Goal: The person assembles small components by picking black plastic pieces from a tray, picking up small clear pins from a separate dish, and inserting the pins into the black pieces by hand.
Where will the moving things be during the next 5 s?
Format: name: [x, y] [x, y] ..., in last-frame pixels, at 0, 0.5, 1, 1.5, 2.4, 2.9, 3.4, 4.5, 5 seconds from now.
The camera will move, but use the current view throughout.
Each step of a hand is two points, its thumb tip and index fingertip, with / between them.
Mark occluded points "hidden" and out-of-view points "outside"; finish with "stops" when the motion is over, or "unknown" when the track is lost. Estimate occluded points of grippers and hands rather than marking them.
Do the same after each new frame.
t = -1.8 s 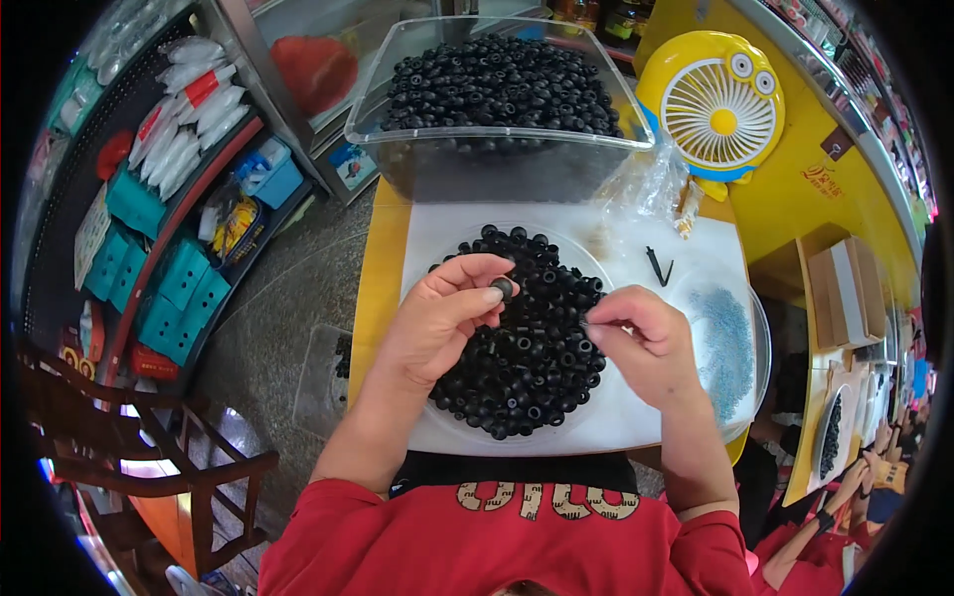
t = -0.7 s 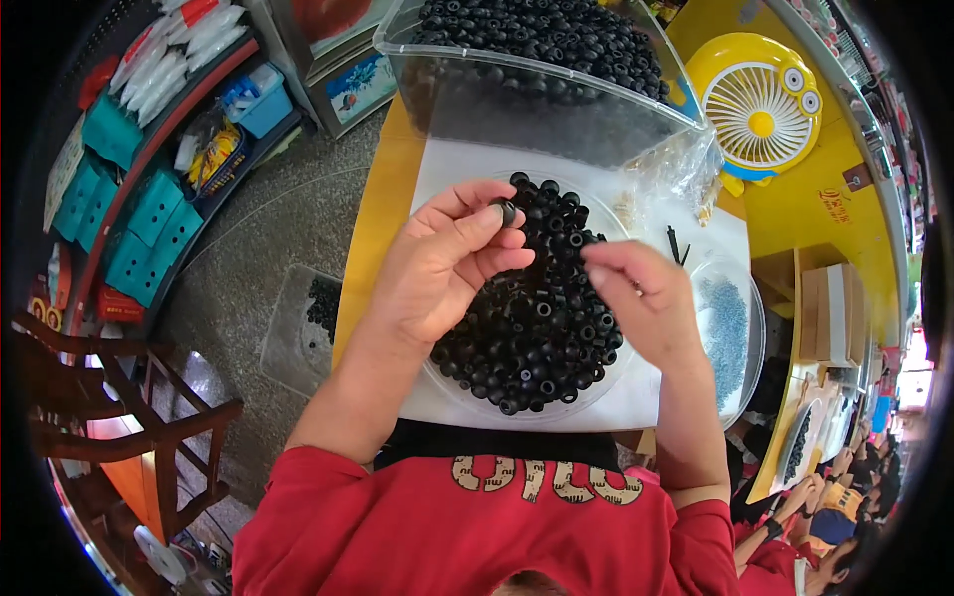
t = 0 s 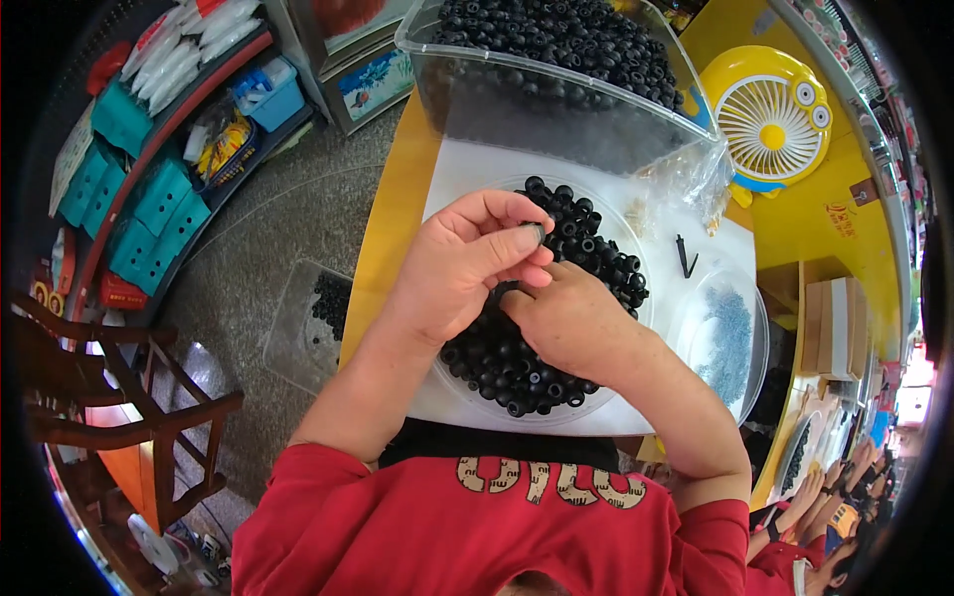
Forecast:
black round plastic bead: [534, 231] [553, 263] [559, 274] [557, 275] [557, 278] [551, 279] [564, 282] [559, 290] hidden
small black plastic insert: hidden [589, 276] [571, 261] [570, 265] [558, 268] hidden hidden hidden hidden
left hand: [531, 230]/[538, 209] [555, 270]/[560, 237] [564, 282]/[564, 237] [560, 279]/[563, 234] [558, 271]/[561, 233] [553, 274]/[547, 230] [564, 292]/[561, 281] [567, 300]/[559, 288] [556, 159]/[532, 143]
right hand: [531, 317]/[530, 310] [602, 275]/[592, 261] [589, 267]/[583, 253] [590, 274]/[586, 259] [579, 275]/[569, 255] [553, 293]/[570, 259] [556, 294]/[582, 281] [553, 305]/[587, 297] [666, 295]/[679, 278]

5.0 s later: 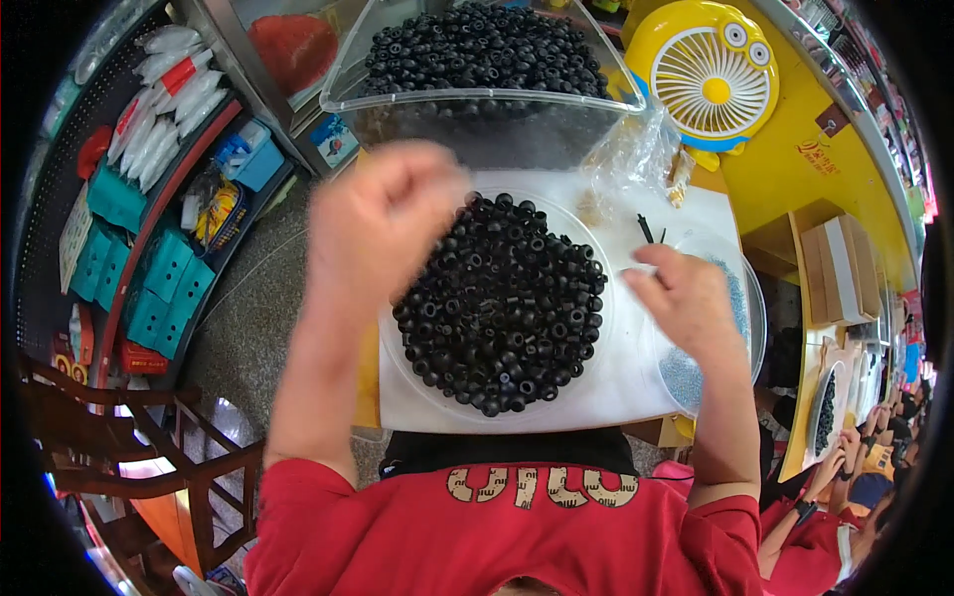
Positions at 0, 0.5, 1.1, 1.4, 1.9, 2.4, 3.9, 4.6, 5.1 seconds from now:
black round plastic bead: hidden hidden [461, 228] [452, 228] [464, 252] [489, 278] [441, 235] [494, 270] [504, 280]
small black plastic insert: hidden hidden hidden hidden hidden hidden hidden [533, 264] [513, 272]
left hand: [457, 175]/[440, 165] [527, 277]/[521, 260] [461, 227]/[475, 206] [455, 223]/[465, 205] [468, 251]/[478, 234] [490, 281]/[510, 261] [433, 235]/[445, 213] [491, 272]/[506, 247] [503, 284]/[511, 255]
right hand: [623, 278]/[639, 258] [727, 320]/[726, 315] [685, 320]/[687, 307] [704, 324]/[703, 313] [692, 308]/[690, 299] [679, 308]/[674, 303] [538, 285]/[539, 273] [546, 266]/[539, 257] [532, 272]/[523, 256]

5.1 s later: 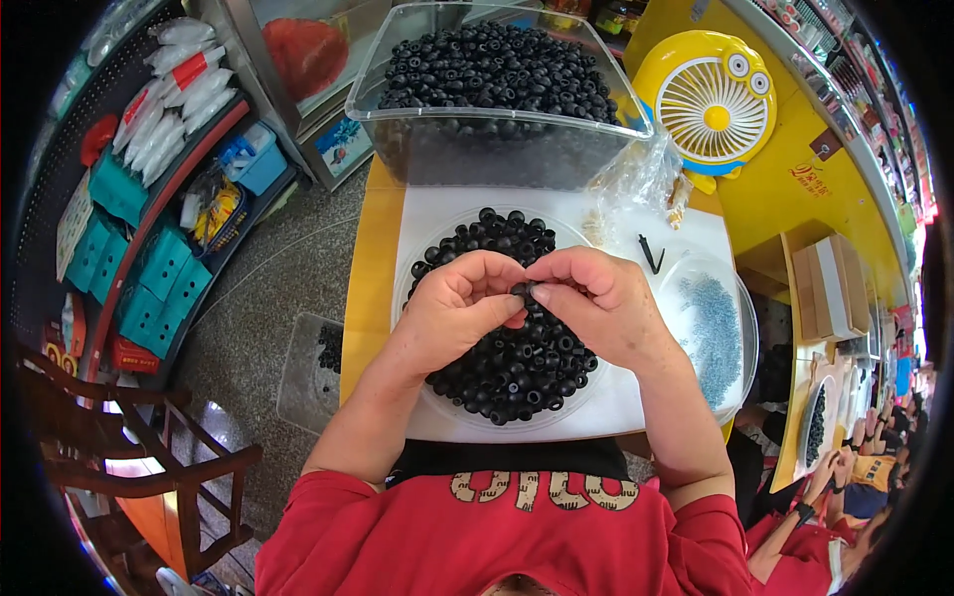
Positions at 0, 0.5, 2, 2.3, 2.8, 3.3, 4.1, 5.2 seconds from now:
black round plastic bead: hidden hidden hidden hidden hidden hidden [489, 246] [517, 292]
small clear pin: hidden hidden hidden hidden hidden hidden [688, 326] [598, 302]
left hand: [521, 295]/[528, 270] [524, 296]/[530, 271] [523, 289]/[528, 288] [533, 305]/[532, 299] [485, 168]/[471, 160] [509, 280]/[506, 263] [491, 248]/[496, 228] [519, 292]/[521, 256]
right hand: [549, 286]/[541, 270] [544, 285]/[544, 273] [534, 300]/[558, 283] [530, 316]/[555, 301] [625, 295]/[641, 272] [714, 346]/[712, 342] [699, 330]/[696, 322] [613, 301]/[615, 293]

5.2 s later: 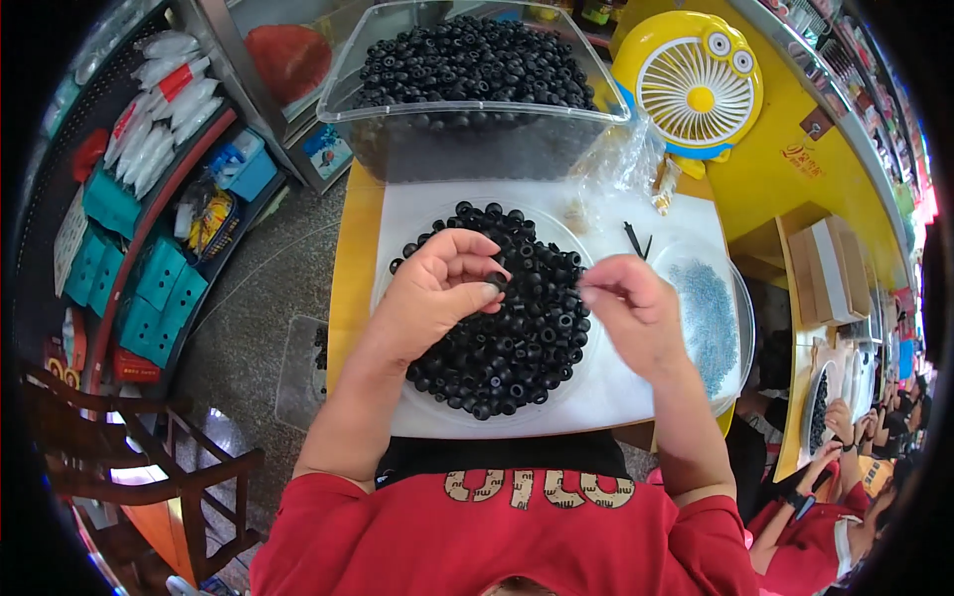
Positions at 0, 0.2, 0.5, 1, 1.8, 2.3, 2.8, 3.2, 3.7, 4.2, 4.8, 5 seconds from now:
black round plastic bead: [495, 283] [501, 285] [493, 267] [455, 234] [494, 283] [501, 290] [502, 293] [501, 292] [499, 288] [499, 285] [503, 281] [508, 283]
small black plastic insert: hidden hidden hidden hidden [524, 265] [510, 277] [513, 274] [507, 269] [506, 273] [504, 274] [507, 268] hidden
small clear pin: [580, 291] [512, 277] hidden hidden hidden hidden hidden hidden hidden hidden hidden hidden
left hand: [496, 282]/[497, 246] [505, 285]/[504, 249] [495, 267]/[500, 238] [454, 231]/[458, 213] [497, 285]/[505, 267] [500, 295]/[502, 255] [502, 297]/[503, 255] [501, 297]/[502, 255] [501, 288]/[501, 250] [497, 285]/[494, 247] [499, 279]/[493, 242] [504, 280]/[513, 275]
right hand: [596, 289]/[597, 280] [533, 277]/[535, 267] [511, 281]/[504, 259] [513, 299]/[505, 290] [539, 266]/[534, 250] [520, 270]/[518, 275] [521, 261]/[520, 268] [516, 271]/[515, 273] [520, 282]/[516, 265] [520, 283]/[510, 258] [513, 296]/[514, 255] [508, 301]/[510, 261]

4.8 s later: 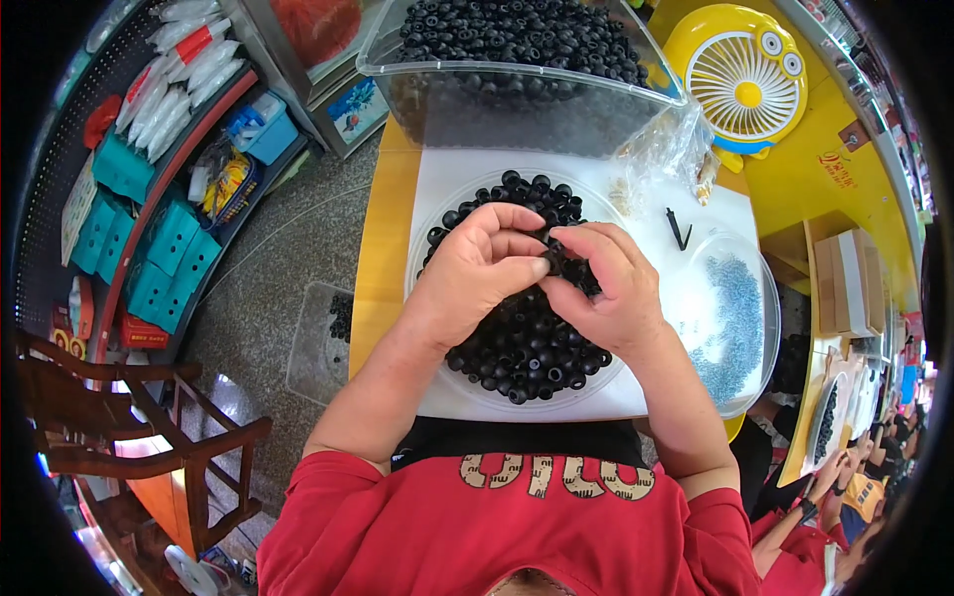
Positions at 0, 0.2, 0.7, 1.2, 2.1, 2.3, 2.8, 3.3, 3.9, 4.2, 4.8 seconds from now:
black round plastic bead: [550, 259] [556, 262] [552, 262] [558, 273] [561, 280] [558, 275] hidden hidden hidden hidden hidden
black round plastic bead: hidden hidden hidden hidden hidden hidden hidden [546, 274] [553, 233] [553, 243] [553, 226]
left hand: [547, 257]/[541, 217] [553, 258]/[561, 254] [551, 260]/[551, 258] [562, 280]/[562, 278] [567, 289]/[558, 287] [567, 283]/[558, 280] [521, 22]/[492, 6] [546, 282]/[551, 263] [550, 232]/[561, 209] [549, 242]/[553, 220] [548, 222]/[562, 193]
right hand: [557, 275]/[564, 232] [553, 280]/[561, 238] [554, 279]/[567, 248] [561, 291]/[586, 279] [556, 300]/[587, 286] [549, 296]/[581, 283] [725, 292]/[727, 291] [736, 334]/[734, 333] [716, 314]/[713, 303] [631, 267]/[637, 253] [586, 251]/[580, 222]

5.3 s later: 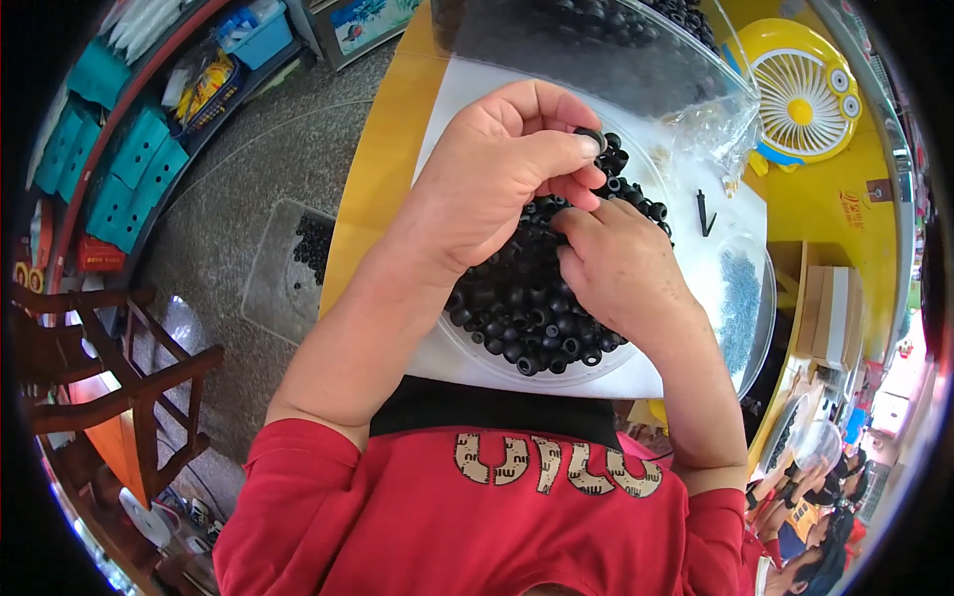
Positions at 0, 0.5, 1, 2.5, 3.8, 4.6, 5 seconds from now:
black round plastic bead: [590, 142] [603, 164] [611, 215] [607, 229] [606, 213] [609, 220] [612, 239]
small black plastic insert: hidden [611, 225] [631, 233] [632, 223] [619, 209] hidden hidden
left hand: [592, 134]/[597, 120] [605, 159]/[610, 141] [609, 207]/[620, 190] [614, 233]/[623, 189] [617, 219]/[615, 165] [611, 225]/[602, 219] [619, 247]/[610, 237]
right hand: [575, 247]/[573, 237] [617, 233]/[615, 215] [638, 241]/[631, 219] [646, 234]/[645, 211] [638, 218]/[640, 205] [606, 237]/[637, 222] [599, 259]/[630, 243]

